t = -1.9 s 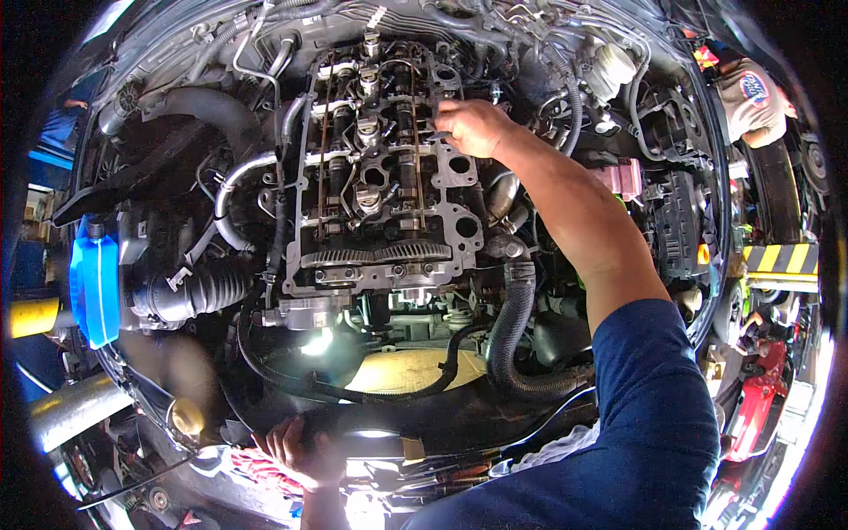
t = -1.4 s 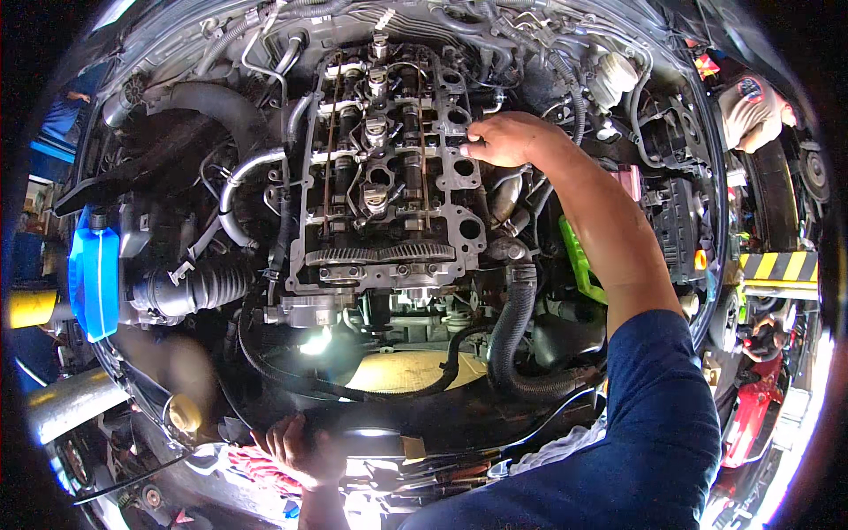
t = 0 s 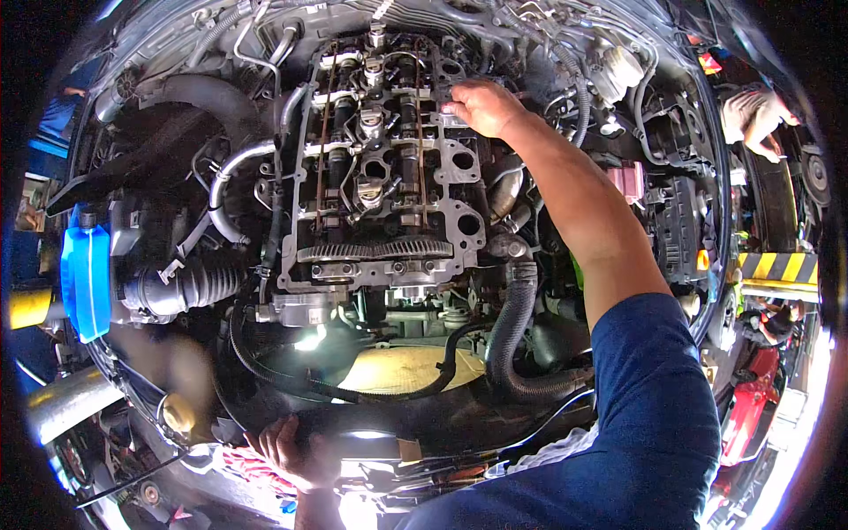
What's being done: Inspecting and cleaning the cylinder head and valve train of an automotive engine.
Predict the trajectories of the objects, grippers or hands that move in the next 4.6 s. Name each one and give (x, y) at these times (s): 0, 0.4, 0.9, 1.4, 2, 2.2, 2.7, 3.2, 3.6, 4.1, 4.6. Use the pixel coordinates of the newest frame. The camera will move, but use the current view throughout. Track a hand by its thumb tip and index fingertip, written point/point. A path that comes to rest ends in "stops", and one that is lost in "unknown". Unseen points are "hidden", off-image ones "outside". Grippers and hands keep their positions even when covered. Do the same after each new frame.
small gray scraper blade: (447, 103) (443, 111) (442, 102) (447, 110) (455, 108) (456, 114) (454, 116) (453, 121) (459, 116) (468, 130) (466, 130)
right hand: (447, 112)/(464, 107) (446, 115)/(463, 109) (442, 108)/(460, 103) (445, 116)/(459, 109) (457, 106)/(467, 100) (458, 109)/(459, 105) (456, 108)/(450, 104) (462, 115)/(459, 115) (472, 121)/(466, 111) (476, 139)/(476, 131) (475, 140)/(470, 132)

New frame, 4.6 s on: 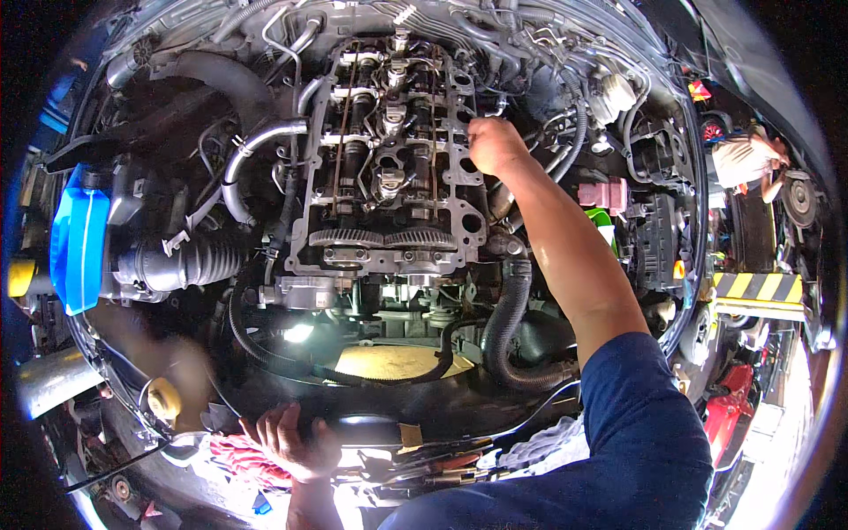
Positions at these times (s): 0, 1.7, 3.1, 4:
small gray scraper blade: (469, 138) (462, 128) (483, 136) (449, 118)
right hand: (477, 148)/(473, 140) (469, 131)/(463, 128) (500, 146)/(499, 141) (448, 125)/(454, 109)

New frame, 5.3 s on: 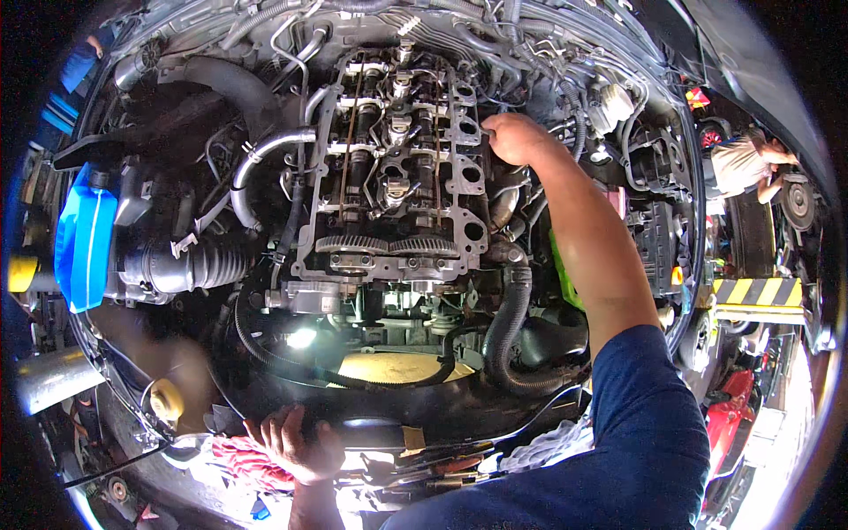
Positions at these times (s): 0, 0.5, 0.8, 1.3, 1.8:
right hand: (491, 140)/(490, 136) (484, 146)/(476, 136) (480, 144)/(474, 135) (484, 151)/(488, 145) (495, 157)/(481, 149)

